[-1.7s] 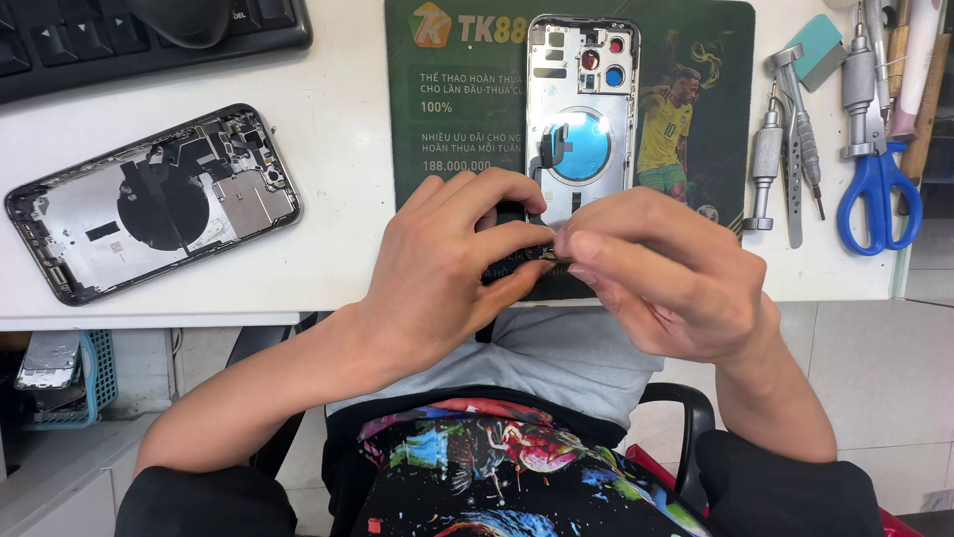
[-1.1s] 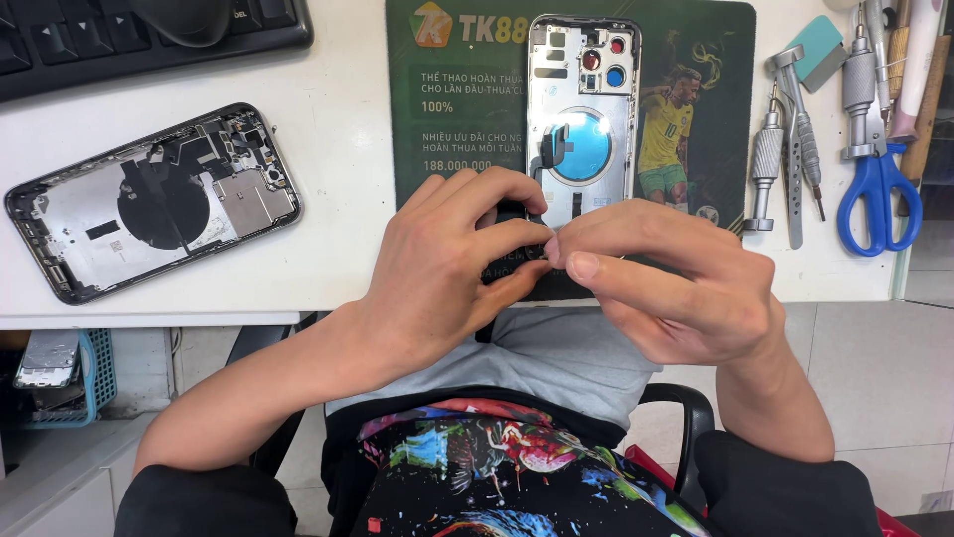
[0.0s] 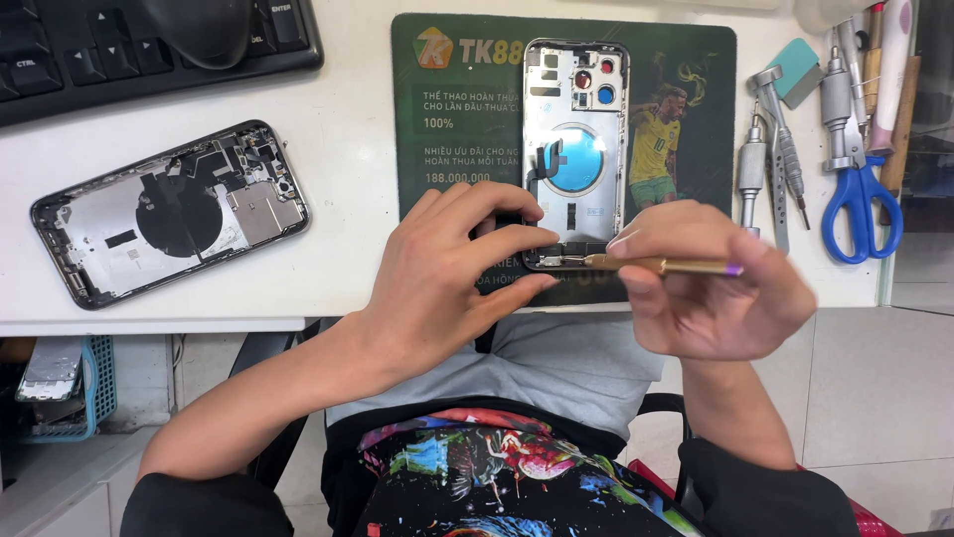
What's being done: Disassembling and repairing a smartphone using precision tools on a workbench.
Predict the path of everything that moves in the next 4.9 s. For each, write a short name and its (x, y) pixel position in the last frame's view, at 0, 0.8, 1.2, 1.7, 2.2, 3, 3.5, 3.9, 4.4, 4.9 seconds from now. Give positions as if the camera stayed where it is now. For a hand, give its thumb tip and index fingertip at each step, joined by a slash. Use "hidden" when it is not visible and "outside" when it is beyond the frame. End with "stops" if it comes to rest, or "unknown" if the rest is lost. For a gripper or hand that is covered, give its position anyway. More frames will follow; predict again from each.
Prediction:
gold precision screwdriver with purple band: (656, 264) (668, 248) (699, 247) (691, 226) (688, 226) hidden hidden hidden (676, 238) (635, 256)
left hand: (555, 274)/(551, 238) (557, 254)/(554, 249) (536, 228)/(518, 238) (488, 171)/(482, 191) (488, 174)/(483, 188) (471, 182)/(477, 159) (469, 186)/(475, 163) (476, 192)/(486, 169) (546, 268)/(538, 226) (537, 268)/(533, 236)
right hand: (640, 269)/(749, 247) (644, 251)/(762, 213) (676, 245)/(793, 214) (667, 223)/(773, 174) (664, 227)/(770, 180) unknown

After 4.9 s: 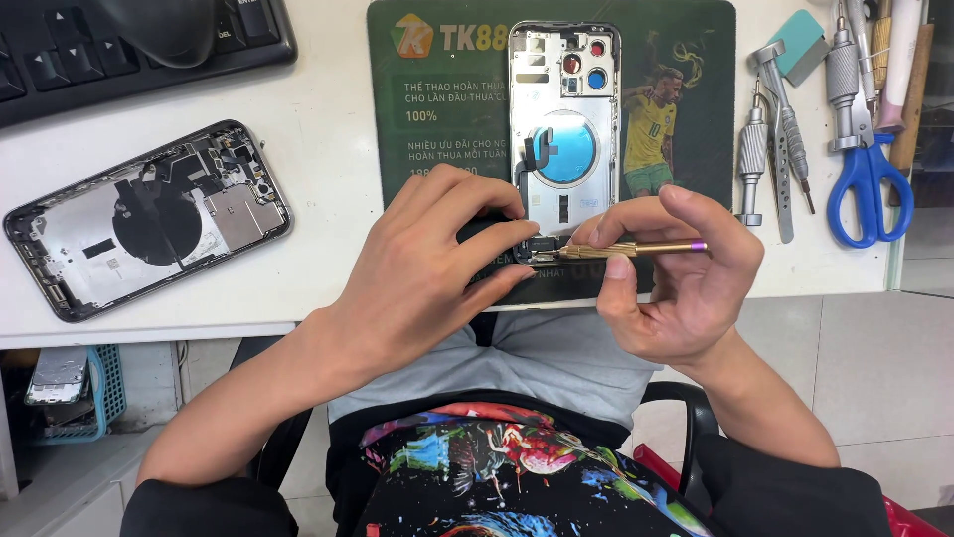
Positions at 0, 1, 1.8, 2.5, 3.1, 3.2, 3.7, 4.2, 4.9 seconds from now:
gold precision screwdriver with purple band: (632, 249) (578, 256) (553, 255) (588, 245) (687, 227) (673, 232) (695, 228) stops
left hand: (531, 262)/(526, 230) (525, 262)/(529, 237) (530, 260)/(525, 241) (526, 261)/(516, 245) (532, 260)/(523, 235) (532, 257)/(523, 233) (534, 256)/(525, 223) (529, 240)/(521, 250) (542, 268)/(541, 253)
right hand: (617, 253)/(677, 200) (590, 258)/(593, 205) (551, 257)/(554, 257) (565, 263)/(522, 239) (668, 217)/(765, 158) (664, 225)/(754, 167) (696, 215)/(789, 159) (701, 210)/(795, 153) (697, 212)/(785, 148)

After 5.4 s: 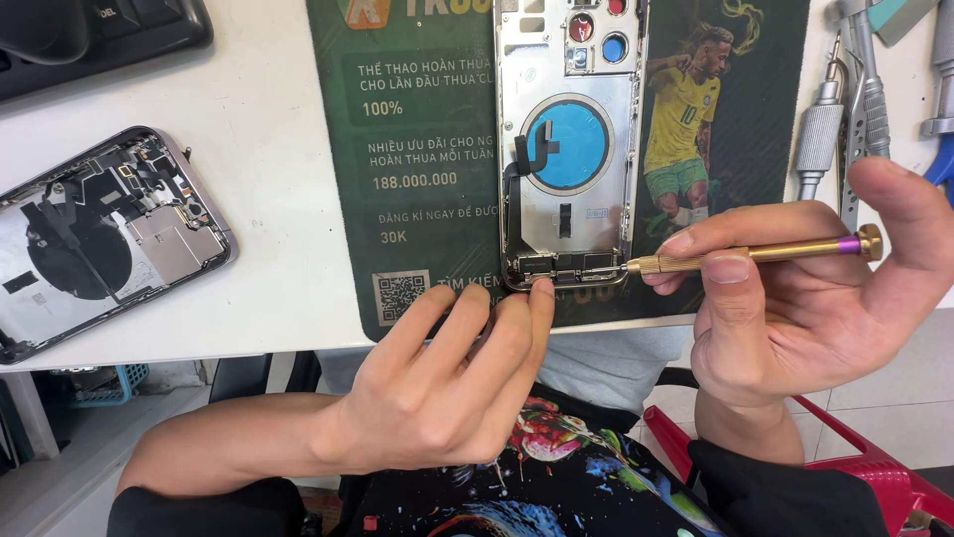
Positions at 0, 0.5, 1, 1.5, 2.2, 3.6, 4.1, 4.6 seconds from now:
gold precision screwdriver with purple band: (742, 257) (738, 266) (750, 282) (778, 182) (736, 155) stops
left hand: (534, 318)/(541, 288) (529, 304)/(535, 289) (590, 286)/(572, 281) (382, 130)/(428, 143) (379, 148)/(384, 98) (533, 325)/(511, 297) (527, 331)/(512, 300) (524, 328)/(525, 305)
right hand: (732, 242)/(870, 172) (726, 239)/(858, 173) (729, 260)/(872, 187) (757, 178)/(745, 162) (789, 155)/(819, 139) unknown

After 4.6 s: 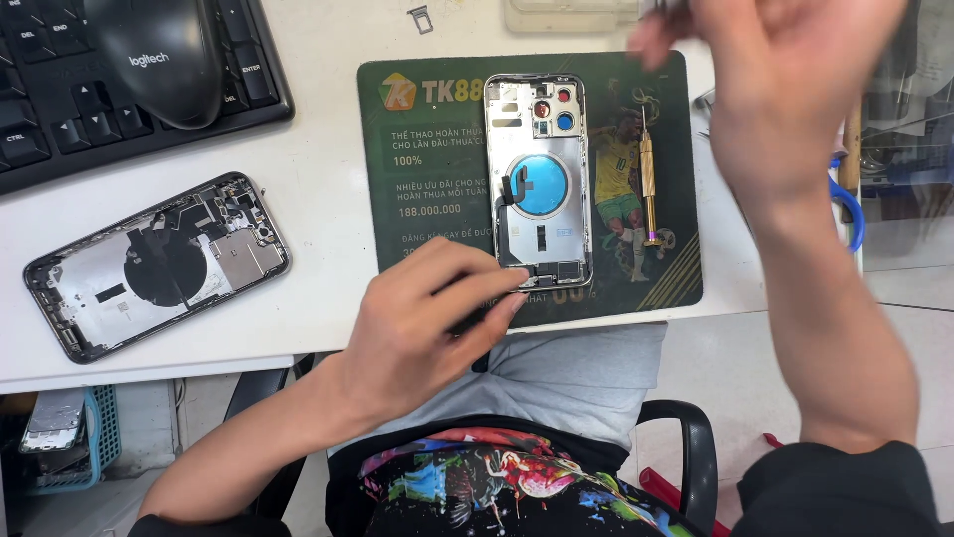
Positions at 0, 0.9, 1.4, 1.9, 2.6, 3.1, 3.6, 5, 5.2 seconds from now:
thick silver precision screwdriver: hidden (629, 232) (632, 235) (630, 237) (632, 239) (636, 267) (615, 266) (585, 279) (587, 273)
left hand: (519, 296)/(519, 277) (542, 281)/(537, 272) (536, 271)/(530, 273) (537, 273)/(530, 275) (540, 280)/(533, 265) (543, 285)/(530, 255) (544, 288)/(530, 259) (559, 288)/(551, 293) (554, 288)/(551, 289)

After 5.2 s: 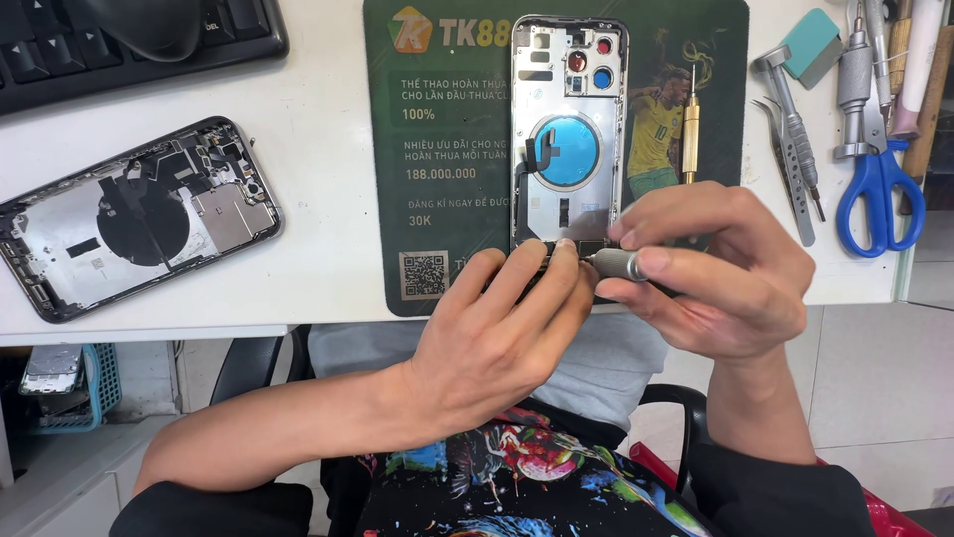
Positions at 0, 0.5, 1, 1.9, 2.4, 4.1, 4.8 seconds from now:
gold precision screwdriver with purple band: (690, 139) (690, 139) (690, 139) (690, 139) (690, 139) hidden (649, 209)
thick silver precision screwdriver: (626, 264) (621, 270) (623, 269) (903, 65) (763, 115) hidden (765, 110)
left hand: (577, 274)/(573, 274) (576, 275)/(571, 274) (578, 277)/(574, 271) (576, 276)/(585, 268) (496, 200)/(512, 184) (518, 235)/(526, 216) (550, 254)/(549, 247)
right hand: (611, 282)/(649, 256) (612, 283)/(629, 268) (614, 291)/(641, 261) (857, 71)/(929, 36) (749, 129)/(736, 102) unknown

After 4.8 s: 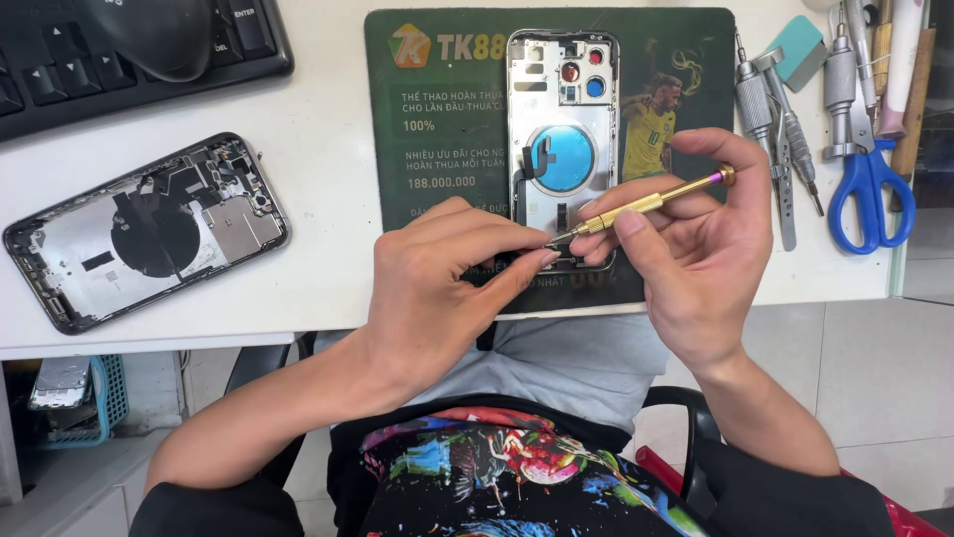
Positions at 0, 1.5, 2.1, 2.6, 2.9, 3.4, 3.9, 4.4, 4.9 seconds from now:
gold precision screwdriver with purple band: (644, 206) (642, 208) (690, 243) (633, 235) (628, 238) (584, 253) (573, 255) (582, 255) (574, 261)
right hand: (620, 212)/(676, 157) (617, 217)/(676, 160) (641, 241)/(745, 192) (605, 250)/(677, 206) (600, 253)/(673, 211) (597, 252)/(601, 246) (581, 260)/(597, 247) (581, 262)/(602, 246) (577, 271)/(590, 259)

